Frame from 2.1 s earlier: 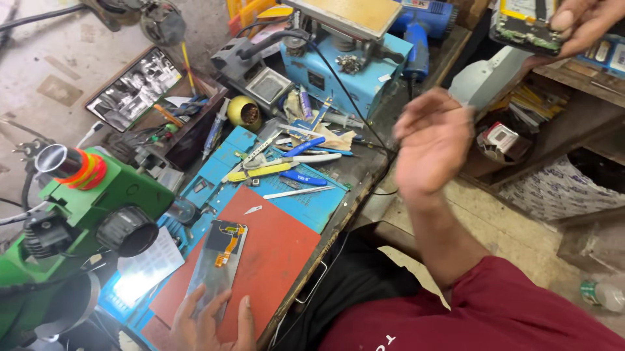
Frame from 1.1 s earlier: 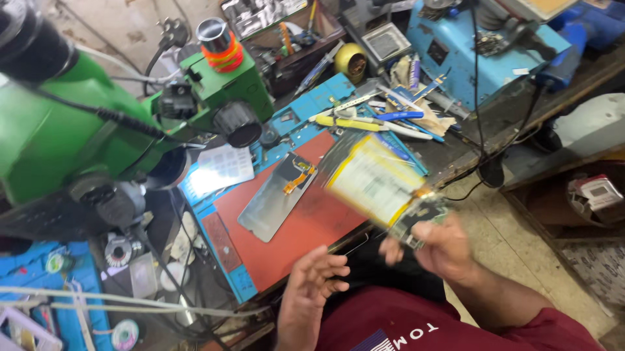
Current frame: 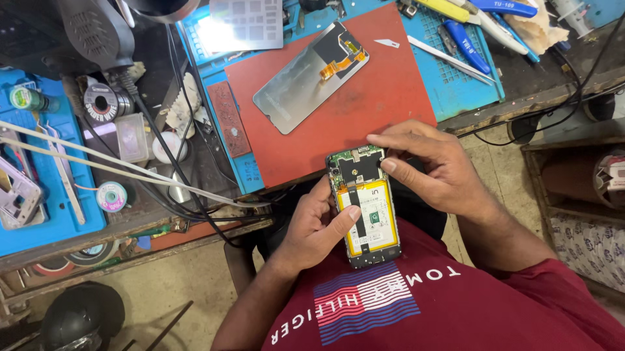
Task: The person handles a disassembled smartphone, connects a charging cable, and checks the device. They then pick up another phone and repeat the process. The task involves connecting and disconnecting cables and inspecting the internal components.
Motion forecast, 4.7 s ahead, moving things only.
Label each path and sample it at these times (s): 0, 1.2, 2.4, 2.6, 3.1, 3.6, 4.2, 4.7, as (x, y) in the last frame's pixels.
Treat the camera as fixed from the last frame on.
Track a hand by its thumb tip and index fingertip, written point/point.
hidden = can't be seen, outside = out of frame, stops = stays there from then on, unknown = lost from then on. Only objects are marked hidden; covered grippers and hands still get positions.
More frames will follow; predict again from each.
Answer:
opened smartphone with yellow-edged battery: (364, 208) (359, 206) (356, 185) (364, 205) (367, 209) stops
green phone motherboard: (356, 168) (358, 190) (364, 206) (366, 185) (364, 175) (370, 175) (368, 167) (371, 169)
left hand: (356, 210)/(363, 178) (352, 217)/(355, 177) (355, 210)/(343, 165) (361, 211)/(351, 160) (355, 206)/(353, 163) (346, 196)/(355, 165) (354, 195)/(353, 157) (350, 192)/(358, 167)
right hand: (387, 165)/(373, 141) (389, 193)/(389, 183) (387, 219)/(391, 214) (395, 184)/(395, 181) (377, 183)/(371, 152) (366, 189)/(363, 155) (374, 177)/(373, 153) (370, 181)/(371, 133)

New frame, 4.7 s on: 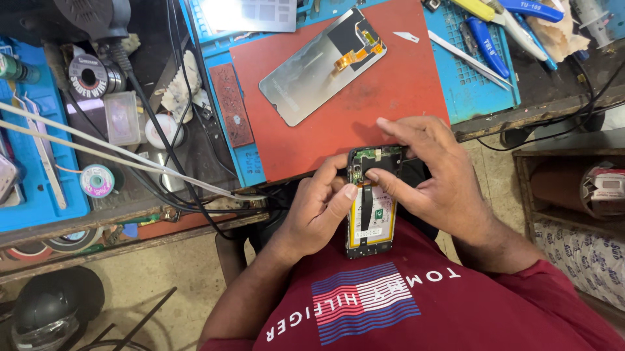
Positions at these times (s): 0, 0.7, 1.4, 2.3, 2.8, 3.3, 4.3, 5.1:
green phone motherboard: (376, 164) (364, 166) (361, 166) (359, 165) (368, 170) (370, 173) (389, 237) (384, 206)
left hand: (352, 186)/(361, 161) (340, 176)/(347, 139) (335, 185)/(342, 142) (341, 190)/(340, 142) (339, 193)/(347, 140) (355, 215)/(344, 136) (357, 217)/(357, 160) (354, 213)/(354, 184)
right hand: (374, 176)/(380, 125) (384, 189)/(385, 144) (380, 185)/(386, 158) (384, 168)/(383, 138) (377, 192)/(379, 146) (374, 197)/(365, 153) (412, 260)/(407, 264) (403, 220)/(424, 216)

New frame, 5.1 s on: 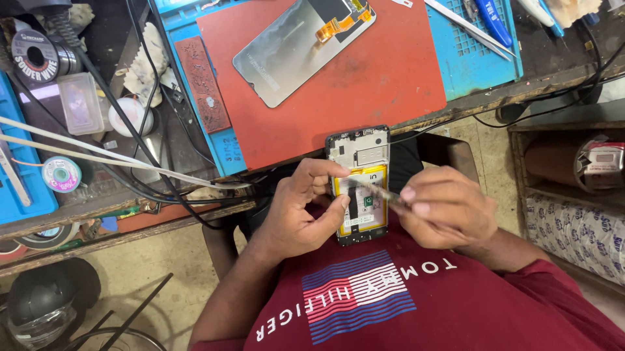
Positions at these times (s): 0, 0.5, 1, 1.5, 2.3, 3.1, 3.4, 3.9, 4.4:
opened smartphone with yellow-edged battery: (359, 186) (364, 188) (366, 185) (367, 185) (369, 185) (372, 188) (367, 190) stops
green phone motherboard: (375, 191) (385, 161) (376, 156) (370, 151) (368, 149) (372, 156) (365, 158) (361, 160) (366, 164)
left hand: (344, 199)/(343, 168) (349, 197)/(348, 183) (351, 196)/(350, 182) (352, 195)/(349, 178) (353, 196)/(353, 179) (354, 203)/(329, 122) (353, 168)/(361, 137) (353, 167)/(358, 151) (343, 191)/(359, 154)
right hand: (395, 204)/(416, 201) (399, 173)/(419, 153) (397, 164)/(410, 147) (389, 154)/(397, 136) (388, 148)/(394, 130) (392, 153)/(381, 130) (396, 158)/(378, 131) (382, 170)/(370, 140) (385, 175)/(377, 141)

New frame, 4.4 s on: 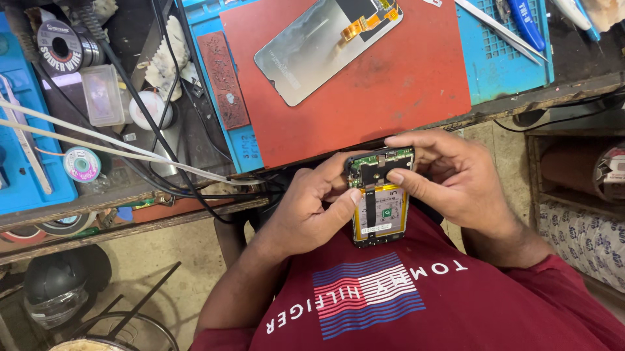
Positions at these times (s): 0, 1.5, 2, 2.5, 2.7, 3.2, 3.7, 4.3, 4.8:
opened smartphone with yellow-edged battery: (380, 197) (379, 199) (380, 196) (380, 192) (380, 189) (380, 188) (383, 188) (363, 189) (170, 253)
green phone motherboard: (380, 168) (376, 173) (379, 165) (378, 161) (378, 158) (379, 158) (384, 164) (359, 158) (112, 245)
white charging cable: (122, 154) (122, 154) (122, 154) (122, 154) (122, 154) (122, 154) (122, 154) (122, 154) (88, 207)
left hand: (356, 193)/(373, 157) (361, 193)/(375, 160) (350, 193)/(371, 145) (353, 195)/(368, 149) (355, 185)/(365, 146) (358, 182)/(365, 148) (362, 185)/(369, 158) (332, 186)/(331, 155) (124, 273)/(101, 243)
right hand: (399, 179)/(392, 145) (391, 185)/(385, 148) (394, 175)/(387, 139) (394, 172)/(388, 134) (391, 175)/(388, 128) (374, 182)/(387, 130) (375, 184)/(391, 136) (368, 170)/(365, 115) (177, 181)/(182, 157)

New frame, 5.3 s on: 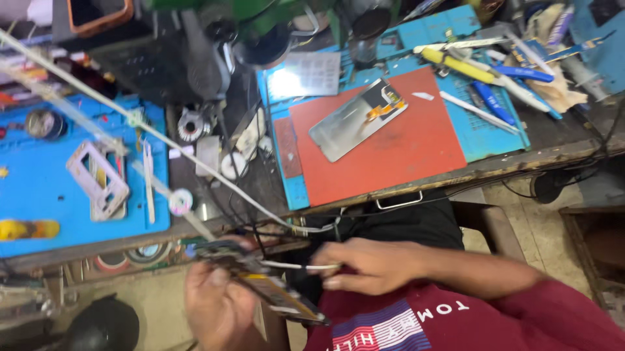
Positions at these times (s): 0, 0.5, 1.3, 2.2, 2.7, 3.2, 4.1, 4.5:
opened smartphone with yellow-edged battery: (260, 284) (192, 249) (340, 181) (327, 162) (333, 164) (336, 169) (372, 166) (368, 157)
green phone motherboard: (225, 257) (152, 239) (308, 155) (289, 140) (294, 144) (302, 155) hidden hidden
white charging cable: (288, 265) (344, 233) (276, 229) (282, 195) (291, 211) (292, 217) (261, 204) (259, 185)
left hand: (222, 269)/(226, 241) (158, 259)/(146, 233) (328, 198)/(323, 169) (339, 183)/(325, 161) (353, 190)/(336, 168) (362, 194)/(354, 171) (348, 173)/(337, 132) (349, 163)/(348, 147)
right hand: (331, 285)/(320, 266) (457, 230)/(442, 218) (386, 208)/(377, 203) (391, 199)/(391, 185) (399, 202)/(397, 192) (377, 217)/(393, 158) (408, 174)/(382, 145) (378, 147)/(366, 128)

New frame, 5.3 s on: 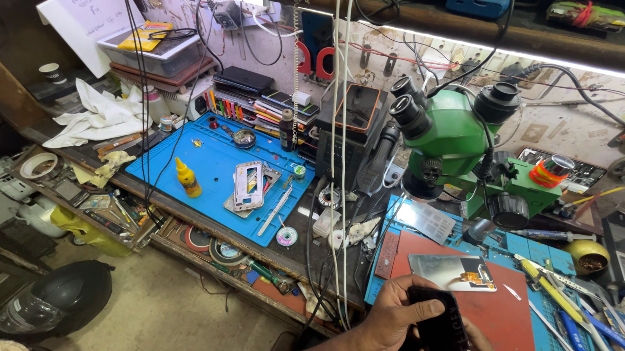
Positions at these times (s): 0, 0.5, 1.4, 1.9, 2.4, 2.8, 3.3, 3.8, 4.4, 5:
opened smartphone with yellow-edged battery: (439, 320) (438, 320) (437, 327) outside outside (439, 329) (441, 329) outside outside (446, 349)
white charging cable: (339, 273) (338, 274) (340, 281) outside outside (340, 285) (341, 290) outside outside outside
left hand: (437, 305)/(438, 295) (436, 305)/(437, 293) (437, 302)/(436, 290) (431, 315)/(434, 305) (430, 320)/(431, 309) (436, 302)/(436, 294) (437, 301)/(438, 294) (437, 311)/(440, 306) (428, 313)/(431, 306) (437, 303)/(439, 298)
right hand: (452, 317)/(439, 300) (447, 334)/(435, 303) (460, 346)/(433, 311) outside/(442, 334) outside/(434, 338) outside/(436, 316) (461, 346)/(444, 314) outside/(446, 330) outside/(444, 335) outside/(447, 331)

